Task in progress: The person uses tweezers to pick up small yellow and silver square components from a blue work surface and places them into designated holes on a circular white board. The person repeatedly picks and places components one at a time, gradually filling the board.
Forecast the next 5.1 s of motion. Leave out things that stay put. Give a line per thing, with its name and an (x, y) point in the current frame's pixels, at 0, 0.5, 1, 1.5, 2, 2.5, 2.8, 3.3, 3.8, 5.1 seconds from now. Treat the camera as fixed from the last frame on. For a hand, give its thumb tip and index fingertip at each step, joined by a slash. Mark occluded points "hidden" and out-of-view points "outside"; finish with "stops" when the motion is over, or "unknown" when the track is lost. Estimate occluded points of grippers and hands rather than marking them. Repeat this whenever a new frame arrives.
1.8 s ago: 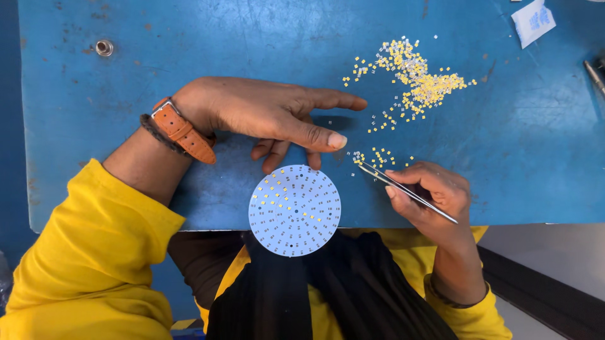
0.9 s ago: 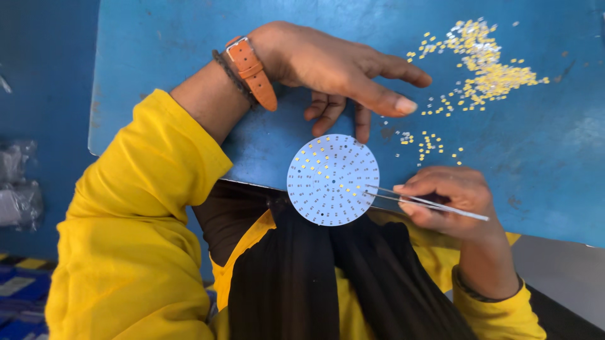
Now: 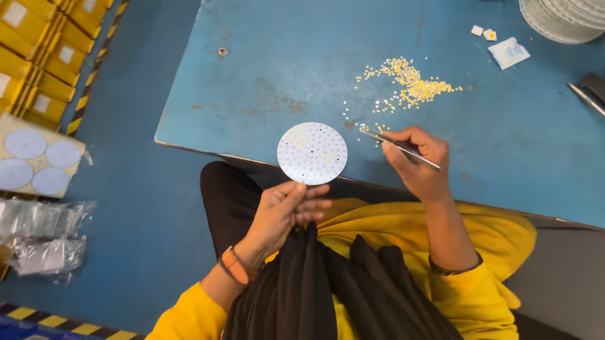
circular white LED board: (312, 153) (288, 87) (299, 80) (299, 80) (299, 80) (311, 140) (316, 157) stops
metal tweezers: (401, 148) (417, 137) (382, 185) (533, 100) (464, 155) (442, 236) (439, 228) (430, 229) (425, 229) (431, 225)
left hand: (299, 185)/(317, 187) (282, 104)/(299, 108) outside/(274, 22) (284, 37)/(299, 64) (300, 35)/(317, 59) (314, 76)/(336, 96) (319, 79)/(343, 99) (321, 83)/(340, 102) (322, 84)/(343, 102) (322, 92)/(347, 104)
right hand: (386, 145)/(387, 137) (404, 131)/(404, 125) (368, 188)/(353, 190) (527, 79)/(513, 75) (493, 153)/(458, 130) (423, 230)/(426, 218) (414, 222)/(420, 214) (409, 222)/(415, 210) (405, 217)/(411, 213) (410, 213)/(421, 204)

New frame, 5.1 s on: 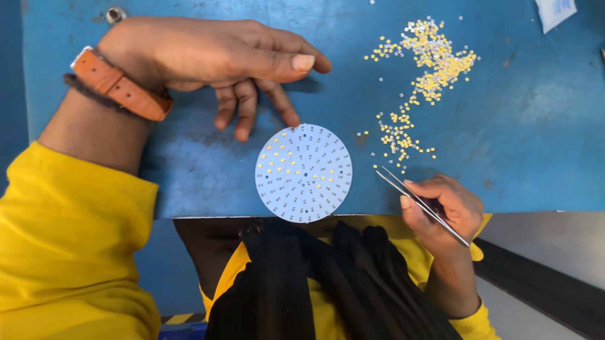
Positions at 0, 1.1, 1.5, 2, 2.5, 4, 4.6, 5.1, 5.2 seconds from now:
metal tweezers: (423, 207) (414, 205) (431, 197) (430, 197) (370, 190) (419, 188) (417, 215) (413, 214) (432, 215)
left hand: (302, 67)/(325, 62) (303, 68)/(323, 65) (292, 82)/(322, 74) (311, 79)/(325, 72) (358, 78)/(358, 76) (332, 103)/(349, 109) (340, 97)/(350, 97) (340, 96)/(352, 100) (335, 99)/(349, 101)
right hand: (401, 193)/(412, 183) (392, 207)/(395, 187) (407, 183)/(415, 174) (404, 184)/(413, 173) (340, 190)/(345, 172) (396, 174)/(409, 165) (394, 223)/(397, 202) (390, 218)/(392, 202) (406, 219)/(407, 198)

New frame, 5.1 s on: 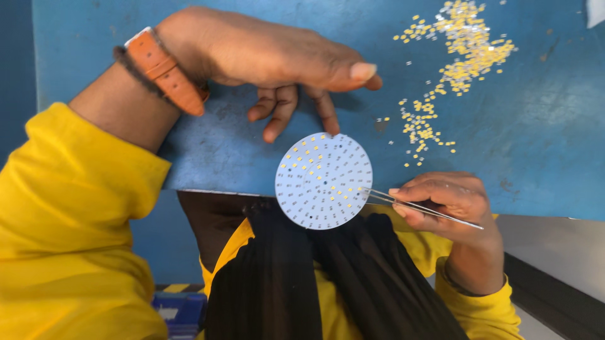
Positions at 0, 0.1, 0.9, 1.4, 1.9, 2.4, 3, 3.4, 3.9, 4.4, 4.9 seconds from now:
metal tweezers: (423, 209) (443, 212) (430, 210) (415, 193) (458, 201) (450, 203) (445, 204) (466, 204) (427, 211) (468, 199) (456, 201)
left hand: (371, 76)/(375, 83) (364, 78)/(372, 85) (366, 73)/(370, 82) (369, 75)/(371, 83) (345, 96)/(370, 92) (337, 98)/(365, 94) (334, 102)/(363, 93) (337, 102)/(365, 93) (354, 89)/(368, 82) (338, 99)/(362, 91) (329, 98)/(360, 93)
right hand: (399, 211)/(402, 195) (415, 213)/(419, 193) (401, 211)/(406, 193) (390, 198)/(389, 180) (432, 184)/(442, 178) (426, 189)/(436, 178) (420, 193)/(431, 180) (443, 192)/(448, 183) (401, 209)/(403, 196) (443, 191)/(448, 177) (432, 195)/(438, 180)

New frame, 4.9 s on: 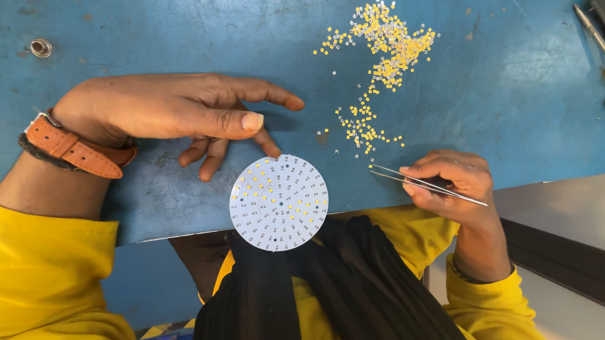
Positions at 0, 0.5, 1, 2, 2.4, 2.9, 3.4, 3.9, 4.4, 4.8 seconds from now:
metal tweezers: (429, 186) (392, 225) (418, 208) (410, 190) (400, 211) (399, 221) (387, 230) (398, 201) (404, 196) (405, 194)
left hand: (257, 125)/(303, 106) (267, 120)/(303, 100) (266, 122)/(304, 103) (256, 130)/(298, 109) (261, 128)/(301, 106) (273, 112)/(305, 91) (266, 122)/(303, 97) (263, 133)/(299, 109) stops
right hand: (406, 185)/(408, 169) (367, 221)/(374, 211) (390, 197)/(397, 189) (387, 185)/(393, 170) (375, 212)/(378, 198) (372, 219)/(379, 208) (365, 227)/(369, 215) (385, 186)/(396, 180) (381, 182)/(394, 173) (383, 179)/(395, 172)

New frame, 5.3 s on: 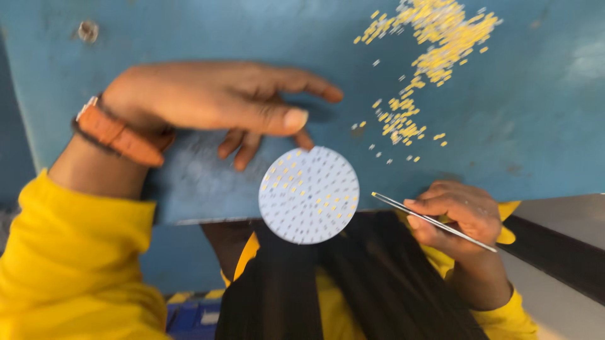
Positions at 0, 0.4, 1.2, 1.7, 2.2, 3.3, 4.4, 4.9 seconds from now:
circular white LED board: (309, 195) (309, 195) (309, 195) (309, 195) (304, 158) (291, 121) (295, 129) (286, 130)
metal tweezers: (435, 222) (491, 170) (419, 206) (487, 196) (439, 143) (553, 22) (431, 173) (411, 193)
left hand: (295, 124)/(332, 97) (305, 102)/(349, 83) (330, 80)/(339, 60) (98, 161)/(179, 152) (231, 219)/(245, 193) (121, 122)/(140, 65) (268, 6)/(305, 14) (287, 14)/(318, 15)
right hand: (409, 218)/(418, 205) (506, 166)/(487, 172) (393, 202)/(400, 189) (480, 194)/(465, 189) (440, 130)/(434, 139) (543, 4)/(530, 14) (405, 162)/(415, 150) (387, 185)/(396, 176)

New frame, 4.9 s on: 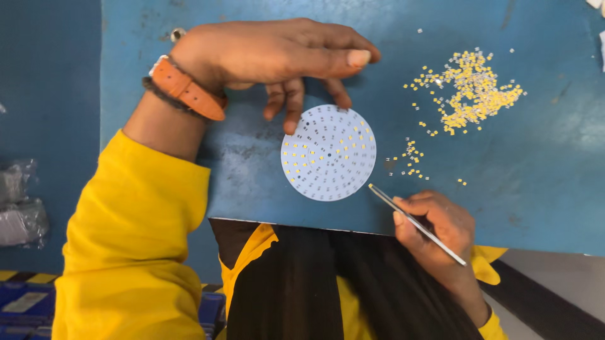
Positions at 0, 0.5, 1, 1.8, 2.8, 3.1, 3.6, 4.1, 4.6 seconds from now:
circular white LED board: (328, 153) (320, 164) stops
metal tweezers: (418, 225) (406, 209) (413, 193) (439, 204) (418, 207) (416, 204) (444, 196) (423, 206) (433, 207)
left hand: (358, 62)/(370, 57) (385, 84)/(387, 75) (382, 82)/(390, 78) (357, 102)/(375, 91) (378, 91)/(385, 89) (381, 92)/(386, 87) (366, 99)/(382, 88) stops
right hand: (396, 213)/(406, 207) (383, 205)/(388, 189) (391, 196)/(389, 174) (416, 189)/(428, 183) (395, 207)/(399, 190) (392, 201)/(396, 186) (421, 189)/(430, 173) (403, 209)/(401, 189) (409, 206)/(413, 190)

